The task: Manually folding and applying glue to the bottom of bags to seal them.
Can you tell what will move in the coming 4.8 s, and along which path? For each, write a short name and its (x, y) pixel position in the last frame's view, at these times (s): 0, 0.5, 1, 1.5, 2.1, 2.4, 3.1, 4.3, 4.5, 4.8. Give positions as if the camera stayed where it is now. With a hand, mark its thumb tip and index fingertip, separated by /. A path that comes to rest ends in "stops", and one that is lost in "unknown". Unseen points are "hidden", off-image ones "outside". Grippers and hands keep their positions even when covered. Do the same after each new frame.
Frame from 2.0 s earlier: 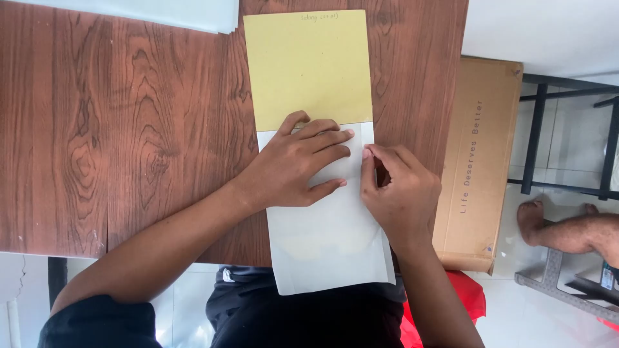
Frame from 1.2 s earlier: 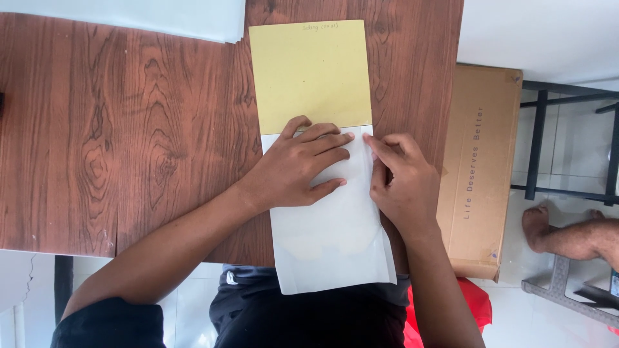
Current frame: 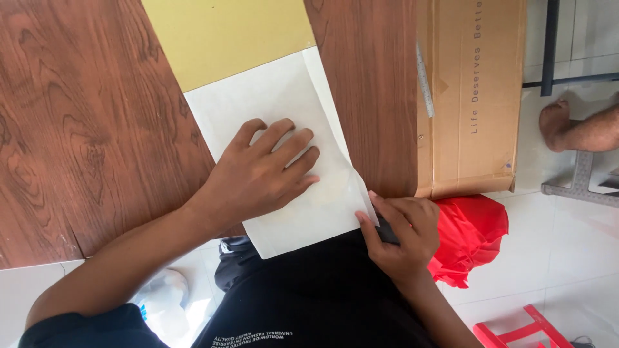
left hand: (318, 170)/(307, 152) (317, 171)/(305, 151) (320, 207)/(304, 151) (317, 210)/(304, 149) (317, 211)/(304, 150) (317, 210)/(303, 151) (311, 208)/(335, 133) (309, 212)/(319, 117) (306, 214)/(316, 117) (311, 213)/(312, 101)
right hand: (360, 207)/(374, 199) (353, 211)/(349, 221) (344, 217)/(357, 211) (343, 218)/(348, 183) (328, 247)/(338, 204) (360, 250)/(360, 217) (358, 237)/(356, 233) (330, 116)/(309, 88) (334, 95)/(307, 64) (349, 116)/(332, 83)

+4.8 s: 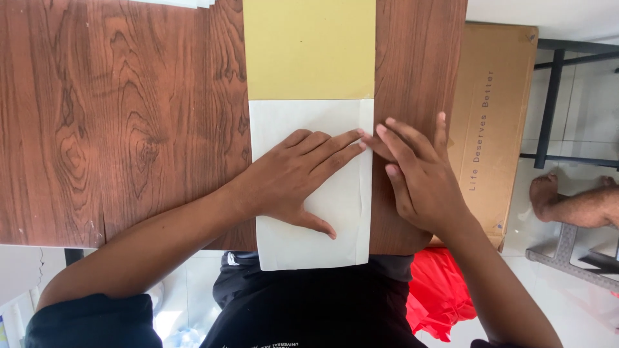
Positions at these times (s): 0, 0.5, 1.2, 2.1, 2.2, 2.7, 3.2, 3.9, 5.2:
left hand: (339, 242)/(362, 143) (340, 238)/(371, 147) (338, 236)/(372, 152) (338, 237)/(369, 156) (340, 236)/(368, 156) (339, 230)/(362, 156) (340, 232)/(361, 157) (348, 207)/(365, 158) (342, 190)/(361, 135)
right hand: (392, 163)/(382, 132) (386, 231)/(372, 198) (383, 275)/(371, 252) (375, 271)/(364, 260) (377, 273)/(370, 265) (364, 253)/(358, 230) (362, 266)/(357, 246) (372, 262)/(366, 262) (348, 193)/(353, 146)

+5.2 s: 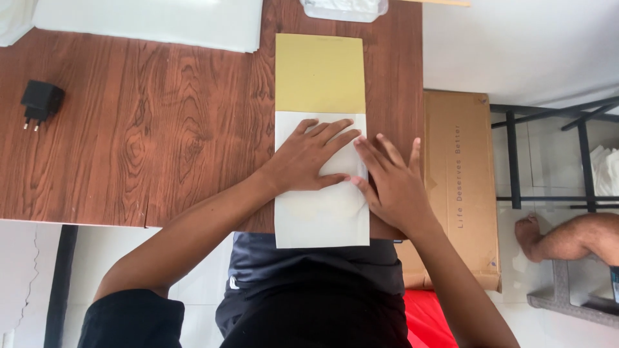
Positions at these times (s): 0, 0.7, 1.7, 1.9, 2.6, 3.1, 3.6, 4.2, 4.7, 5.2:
white paper bag: (321, 181) (322, 176) (324, 174) (324, 174) (325, 174) (324, 175) (324, 168) stops
left hand: (347, 178)/(360, 133) (349, 177)/(358, 136) (355, 171)/(365, 161) (354, 172)/(364, 163) (325, 262)/(336, 207) (295, 222)/(321, 205) (295, 203)/(332, 182) (336, 202)/(326, 144) (325, 175)/(328, 173) (328, 172)/(329, 171)
right hand: (352, 177)/(354, 143) (359, 190)/(374, 151) (361, 206)/(371, 157) (364, 212)/(370, 157) (377, 218)/(384, 193) (346, 237)/(347, 224) (355, 223)/(346, 205) (345, 190)/(342, 182) (326, 191)/(334, 169) (351, 181)/(345, 177)

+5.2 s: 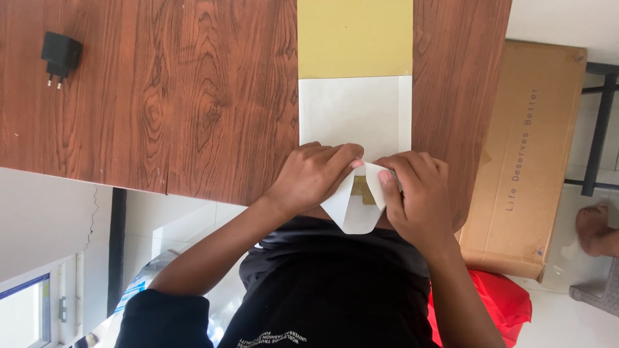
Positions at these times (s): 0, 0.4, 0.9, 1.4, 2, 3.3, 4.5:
left hand: (357, 158)/(358, 155) (357, 146)/(350, 152) (358, 149)/(342, 159) (358, 141)/(338, 156) (339, 157)/(321, 161) (349, 180)/(359, 139) (356, 189)/(375, 132)
right hand: (383, 172)/(377, 163) (381, 164)/(384, 173) (374, 153)/(378, 167) (370, 148)/(378, 166) (369, 143)/(375, 155) (392, 193)/(390, 176) (407, 191)/(406, 178)

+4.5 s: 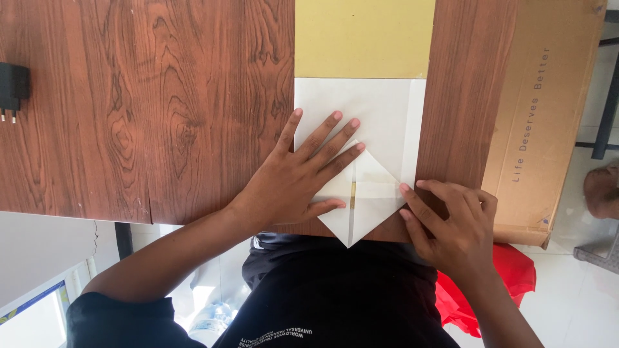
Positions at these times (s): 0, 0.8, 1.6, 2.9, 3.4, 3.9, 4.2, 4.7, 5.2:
white paper bag: (357, 157) (355, 154) (352, 165) (350, 155) (347, 157) (340, 150) stops
wooden glue brush: hidden hidden hidden outside outside outside (478, 244) (439, 227) (436, 231)
left hand: (349, 207)/(366, 144) (346, 236)/(361, 133) (338, 191)/(356, 145) (329, 174)/(346, 136) (327, 174)/(344, 146) (319, 184)/(339, 143) (316, 192)/(337, 142) (314, 199)/(339, 141) (314, 200)/(339, 142)
right hand: (406, 203)/(403, 190) (349, 222)/(369, 170) (408, 179)/(411, 149) outside outside outside (552, 301)/(540, 285) (492, 267)/(490, 253) (500, 282)/(483, 268)

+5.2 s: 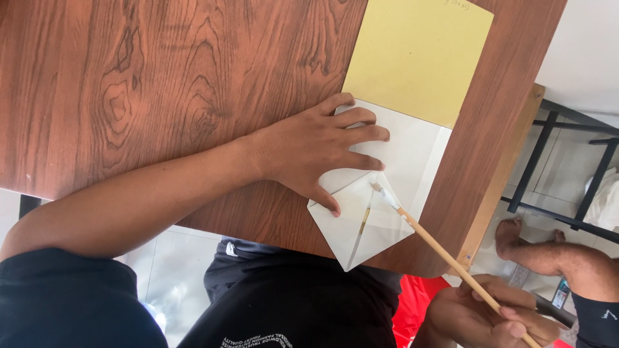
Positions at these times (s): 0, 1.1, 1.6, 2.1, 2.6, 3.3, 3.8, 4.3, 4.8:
wooden glue brush: (461, 271) (467, 269) (467, 267) (472, 273) (479, 274) (480, 287) (477, 285) (475, 289) (483, 296)
right hand: (530, 329)/(499, 311) (532, 312)/(511, 296) (523, 310)/(508, 295) (535, 327)/(515, 307) (543, 326)/(520, 307) (547, 330)/(512, 326) (552, 336)/(523, 327) (539, 335)/(509, 324) outside

